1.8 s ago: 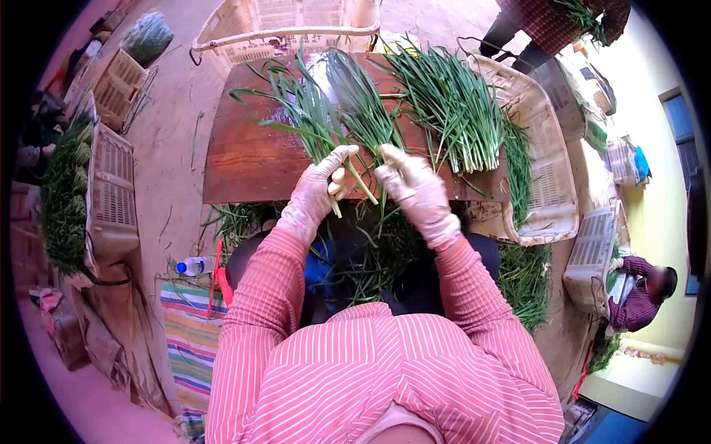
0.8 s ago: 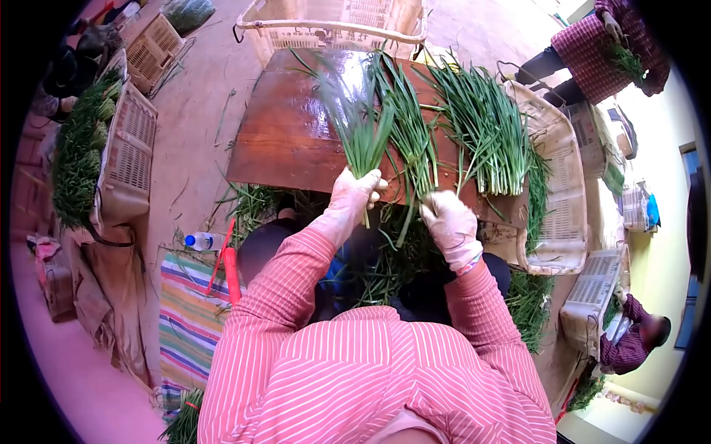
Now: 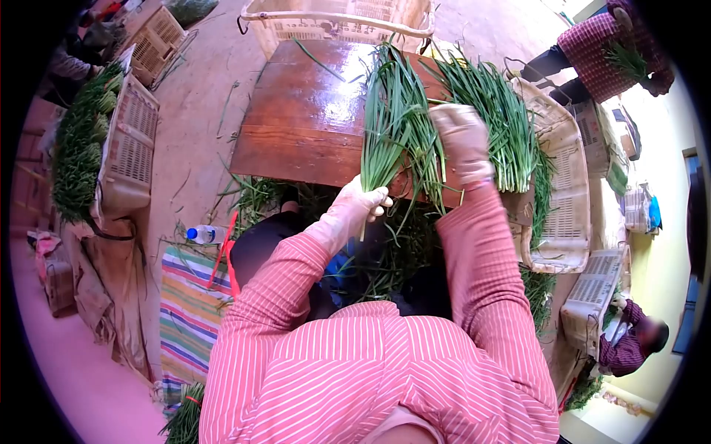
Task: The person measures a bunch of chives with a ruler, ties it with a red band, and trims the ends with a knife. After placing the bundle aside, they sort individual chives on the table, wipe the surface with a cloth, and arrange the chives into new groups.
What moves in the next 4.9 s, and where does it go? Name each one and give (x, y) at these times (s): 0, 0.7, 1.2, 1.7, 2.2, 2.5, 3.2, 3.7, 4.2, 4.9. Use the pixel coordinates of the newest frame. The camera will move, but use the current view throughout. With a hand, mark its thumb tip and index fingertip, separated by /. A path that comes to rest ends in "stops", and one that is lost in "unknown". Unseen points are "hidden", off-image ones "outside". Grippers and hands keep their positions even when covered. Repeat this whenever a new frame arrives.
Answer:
small bunch of chives: (380, 144) (323, 141) (344, 146) (301, 130) (289, 93) (310, 137) (276, 86) (312, 87) (304, 103) (304, 103)
left hand: (385, 190)/(384, 184) (331, 166)/(352, 154) (373, 178)/(387, 173) (339, 133)/(354, 123) (339, 104)/(344, 102) (345, 135)/(349, 144) (297, 107)/(269, 97) (348, 108)/(321, 86) (419, 178)/(439, 161) (402, 163)/(400, 162)
right hand: (434, 112)/(437, 110) (482, 151)/(500, 149) (362, 213)/(371, 226) (376, 226)/(380, 242) (388, 189)/(396, 169) (358, 203)/(364, 179) (416, 182)/(418, 183) (439, 218)/(459, 226) (527, 266)/(520, 264) (479, 208)/(494, 212)

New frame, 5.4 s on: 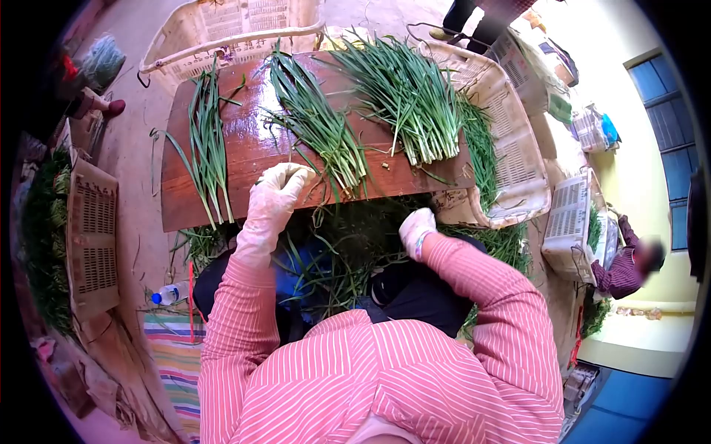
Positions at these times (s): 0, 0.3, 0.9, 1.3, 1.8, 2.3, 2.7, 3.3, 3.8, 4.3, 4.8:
small bunch of chives: hidden hidden hidden (238, 154) (249, 152) (243, 151) (256, 159) (258, 148) (290, 148) (288, 149) (277, 183)
left hand: (303, 175)/(306, 174) (298, 179)/(300, 178) (307, 167)/(313, 167) (250, 153)/(270, 154) (256, 153)/(277, 152) (253, 153)/(273, 150) (266, 156)/(283, 155) (270, 152)/(286, 149) (304, 163)/(320, 169) (301, 164)/(319, 167) (297, 209)/(312, 213)
right hand: (416, 237)/(414, 237) (448, 215)/(449, 203) (331, 182)/(336, 183) (356, 248)/(364, 242) (360, 169)/(370, 166) (469, 198)/(468, 192) (471, 224)/(476, 210) (342, 166)/(354, 156) (319, 195)/(315, 190) (331, 202)/(326, 215) (309, 253)/(317, 246)

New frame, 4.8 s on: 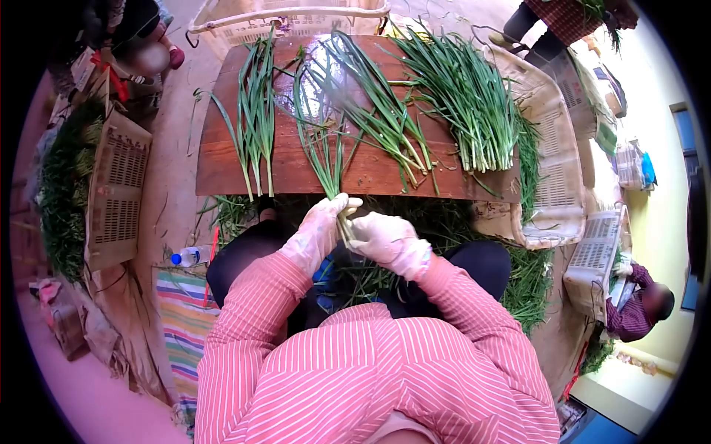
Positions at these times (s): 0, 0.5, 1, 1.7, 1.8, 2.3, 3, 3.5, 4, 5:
loose handful of chives: (388, 119) (397, 87) (410, 109) stops
small bunch of chives: (327, 164) (309, 196) (342, 241) (253, 163) (271, 155) (327, 141) (329, 144) (315, 156) (315, 155) (267, 194)
left hand: (343, 194)/(357, 201) (312, 247)/(338, 244) (333, 291)/(347, 288) (275, 191)/(296, 175) (304, 174)/(322, 162) (353, 177)/(369, 173) (354, 168)/(369, 164) (332, 165)/(349, 167) (328, 177)/(347, 176) (287, 222)/(312, 218)
right hand: (349, 242)/(358, 235) (424, 124)/(442, 110) (350, 160)/(359, 157) (525, 255)/(540, 229) (525, 226)/(533, 206) (429, 150)/(437, 147) (393, 174)/(402, 171) (388, 212)/(394, 211) (384, 238)/(391, 235) (404, 196)/(393, 198)

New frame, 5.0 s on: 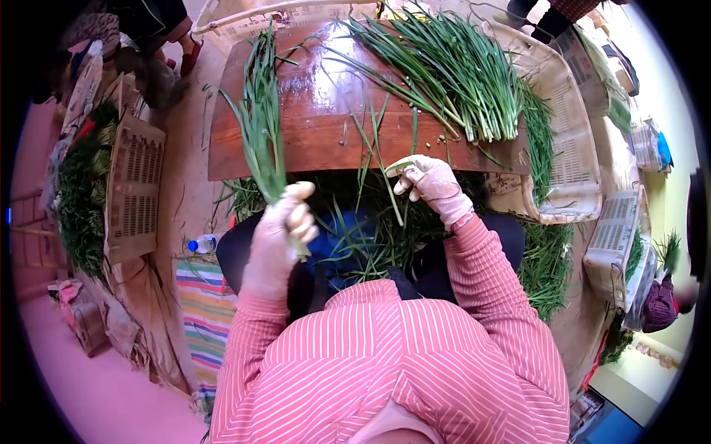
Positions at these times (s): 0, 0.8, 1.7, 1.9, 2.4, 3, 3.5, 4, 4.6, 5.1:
loose handful of chives: (411, 94) (411, 94) (411, 94) (411, 94) (393, 70) (376, 67) (376, 67) (376, 67) (376, 67) (392, 77)
small bunch of chives: (267, 166) (266, 120) (343, 124) (345, 125) (296, 121) (310, 125) (316, 138) (317, 141) (315, 129) (304, 115)
left hand: (286, 193)/(311, 187) (295, 143)/(318, 116) (373, 151)/(385, 156) (371, 157)/(382, 159) (329, 137)/(345, 137) (342, 139)/(355, 141) (355, 158)/(359, 158) (353, 167)/(356, 166) (343, 152)/(353, 151) (336, 134)/(350, 130)
right hand: (405, 166)/(395, 169) (349, 200)/(357, 204) (373, 181)/(380, 189) (382, 175)/(377, 183) (439, 123)/(451, 125) (407, 144)/(416, 146) (375, 167)/(382, 165) (376, 109)/(368, 105) (529, 185)/(533, 172) (426, 121)/(434, 119)

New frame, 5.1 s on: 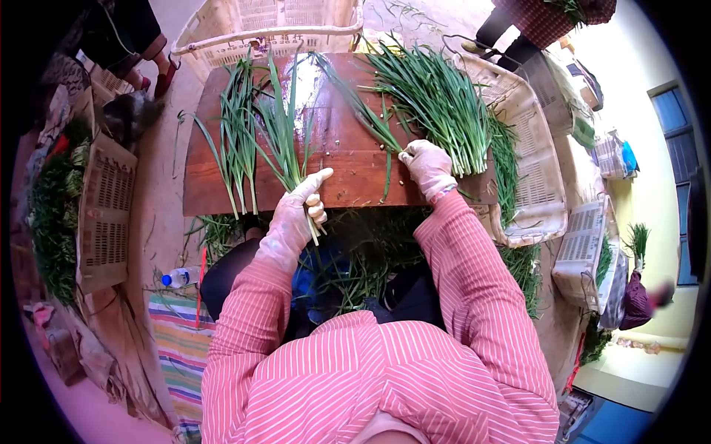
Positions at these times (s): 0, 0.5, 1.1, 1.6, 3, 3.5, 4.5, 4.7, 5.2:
loose handful of chives: (370, 118) (368, 125) (327, 159) hidden hidden hidden hidden hidden hidden
small bunch of chives: (284, 155) (286, 159) (311, 158) (324, 166) (223, 141) (236, 122) (237, 144) stops
large bunch of chives: (444, 109) (444, 109) (444, 109) (444, 109) (444, 109) (444, 109) (430, 103) (397, 120) (379, 141)
left hand: (316, 176)/(328, 171) (316, 178)/(326, 173) (333, 183)/(341, 181) (343, 203)/(354, 208) (251, 157)/(238, 150) (251, 148)/(219, 127) (374, 129)/(342, 103) (389, 137)/(350, 119) (358, 167)/(333, 166)
right hand: (400, 159)/(407, 156) (386, 261)/(388, 251) (346, 201)/(358, 201) (324, 237)/(327, 238) (286, 230)/(291, 219) (370, 165)/(371, 155) (425, 145)/(462, 126) (382, 180)/(426, 149) (381, 193)/(400, 166)

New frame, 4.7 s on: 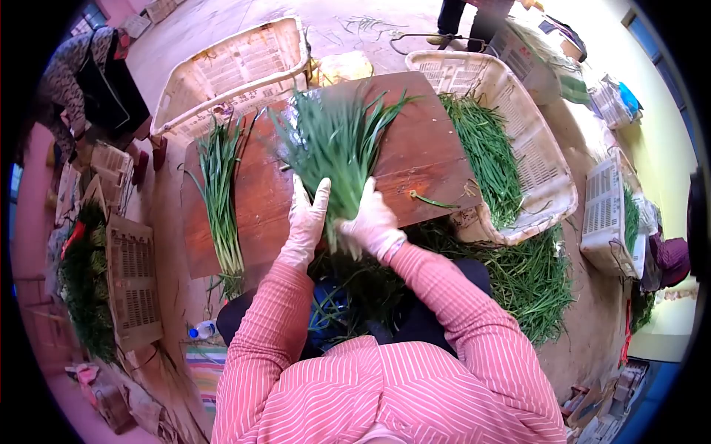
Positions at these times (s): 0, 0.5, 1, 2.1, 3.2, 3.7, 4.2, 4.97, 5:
large bunch of chives: (337, 161) (324, 188) (313, 191) (292, 213) (250, 238) (233, 252) (243, 257) (209, 248) (215, 244)
medium bunch of chives: hidden hidden hidden (395, 135) (363, 174) stops
left hand: (328, 184)/(297, 172) (310, 219)/(298, 218) (320, 230)/(328, 229) (300, 259)/(305, 256) (280, 263)/(299, 252) (261, 274)/(279, 255) (275, 304)/(296, 279) (253, 297)/(269, 278) (260, 295)/(273, 279)
right hand: (337, 224)/(378, 178) (333, 239)/(355, 203) (342, 231)/(341, 224) (424, 164)/(426, 158) (291, 282)/(296, 269) (274, 218)/(269, 203) (356, 227)/(354, 202) (349, 249)/(332, 200) (329, 269)/(313, 205)

